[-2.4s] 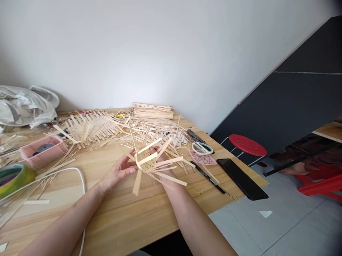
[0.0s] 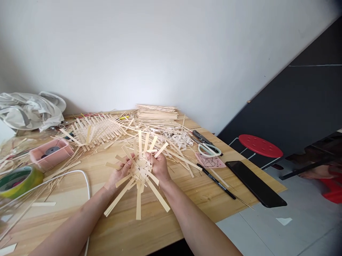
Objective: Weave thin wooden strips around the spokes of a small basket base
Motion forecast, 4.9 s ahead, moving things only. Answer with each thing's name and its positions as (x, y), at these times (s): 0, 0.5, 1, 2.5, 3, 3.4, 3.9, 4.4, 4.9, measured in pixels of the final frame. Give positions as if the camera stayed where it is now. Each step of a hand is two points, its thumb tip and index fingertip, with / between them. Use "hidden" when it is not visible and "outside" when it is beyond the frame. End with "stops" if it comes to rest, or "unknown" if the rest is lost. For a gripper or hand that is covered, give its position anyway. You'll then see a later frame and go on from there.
small cupped woven basket with spokes: (142, 168) (146, 176) (146, 179) (145, 176) (147, 179) (147, 178) (145, 175) (145, 175) (143, 179)
left hand: (133, 160)/(135, 154) (123, 158)/(126, 155) (135, 161)/(139, 159) (141, 161)/(136, 161) (142, 163)/(136, 163) (143, 163)/(139, 160) (142, 160)/(139, 157) (142, 161)/(143, 157) (142, 163)/(143, 161)
right hand: (147, 153)/(145, 154) (145, 159)/(148, 163) (143, 163)/(143, 166) (149, 154)/(151, 158) (148, 157)/(147, 158) (148, 155)/(150, 160) (153, 154)/(154, 160) (153, 155)/(152, 160) (149, 157)/(150, 162)

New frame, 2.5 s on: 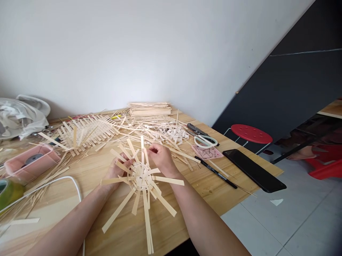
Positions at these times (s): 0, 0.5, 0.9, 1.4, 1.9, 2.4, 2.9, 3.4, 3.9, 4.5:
left hand: (135, 160)/(130, 161) (137, 163)/(131, 163) (138, 162)/(133, 160) (136, 159)/(133, 157) (136, 161)/(137, 156) (136, 162)/(137, 160) (136, 161)/(137, 158) (137, 161)/(138, 159) (137, 161)/(136, 158) (136, 160)/(133, 158)
right hand: (143, 152)/(146, 156) (142, 155)/(142, 156) (142, 154)/(145, 158) (147, 151)/(149, 157) (147, 152)/(147, 158) (143, 155)/(145, 160) (140, 157)/(141, 154) (138, 156)/(141, 157) (138, 162)/(138, 157) (141, 156)/(144, 154)

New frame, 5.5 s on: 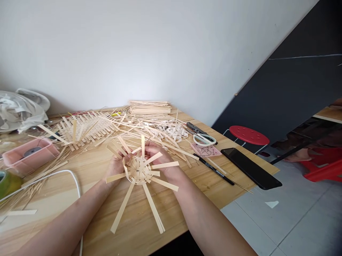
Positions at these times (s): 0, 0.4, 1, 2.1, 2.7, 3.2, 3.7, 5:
small cupped woven basket with spokes: (138, 170) (138, 169) (137, 175) (134, 179) (134, 177) (130, 180) (128, 177) (129, 170)
left hand: (135, 154)/(132, 152) (134, 154)/(131, 152) (137, 158)/(137, 156) (137, 160)/(136, 162) (138, 161)/(137, 160) (134, 163)/(134, 162) (129, 158)/(128, 158) (128, 155)/(124, 155)
right hand: (143, 149)/(143, 148) (141, 150)/(143, 150) (140, 157)/(136, 158) (134, 159)/(135, 161) (131, 157)/(137, 157) (129, 159)/(132, 161) (128, 156)/(131, 159) (134, 156)/(131, 155)

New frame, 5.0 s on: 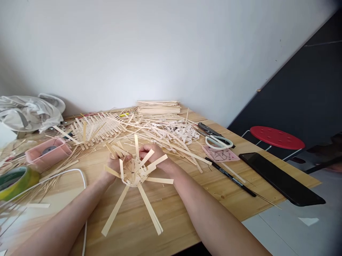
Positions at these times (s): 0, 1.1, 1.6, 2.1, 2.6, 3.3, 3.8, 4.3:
small cupped woven basket with spokes: (135, 171) (134, 170) (134, 169) (133, 164) (135, 150) stops
left hand: (133, 156)/(130, 156) (132, 155)/(131, 155) (134, 156)/(131, 156) (124, 148)/(128, 145) (122, 154)/(126, 151) (127, 154)/(127, 156) (133, 158)/(130, 156) (127, 153)/(124, 151)

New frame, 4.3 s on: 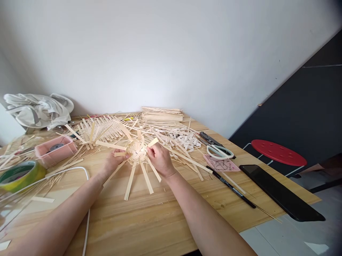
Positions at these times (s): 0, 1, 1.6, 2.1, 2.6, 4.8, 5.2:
small cupped woven basket with spokes: (137, 151) (138, 153) (139, 152) (140, 153) (131, 151) (127, 153) (126, 155)
left hand: (132, 155)/(128, 153) (128, 159)/(126, 156) (129, 157)/(130, 154) (129, 156)/(131, 154) (123, 152)/(126, 151) (77, 144)/(85, 145) (88, 142)/(82, 138)
right hand: (149, 147)/(151, 154) (150, 147)/(153, 153) (150, 147)/(153, 154) (151, 149)/(153, 153) (148, 151)/(150, 151) (144, 152)/(146, 157) (143, 153)/(146, 159)

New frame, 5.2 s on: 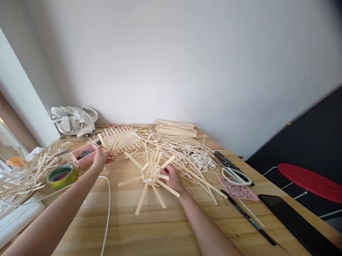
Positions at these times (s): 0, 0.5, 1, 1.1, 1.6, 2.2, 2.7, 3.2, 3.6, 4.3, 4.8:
flat star-shaped woven base with long spokes: (111, 151) (112, 146) (109, 138) (116, 140) (132, 143) (130, 141) (140, 143) (150, 150) (157, 148) (150, 155) (148, 159)
left hand: (112, 151)/(106, 147) (112, 148)/(109, 149) (106, 142)/(104, 143) (112, 144)/(111, 143) (128, 148)/(126, 146) (126, 146)/(124, 144) (134, 149)/(133, 148) (144, 157)/(144, 152) (141, 154)/(142, 150) (133, 148)/(133, 157) (140, 153)/(142, 156)
right hand: (160, 169)/(162, 174) (160, 169)/(162, 174) (162, 168)/(162, 172) (161, 169)/(162, 171) (158, 170)/(161, 172) (164, 171)/(167, 177) (163, 168)/(160, 171) (153, 163)/(151, 168) (161, 162)/(160, 166) (154, 168)/(153, 173) (152, 173)/(152, 178)

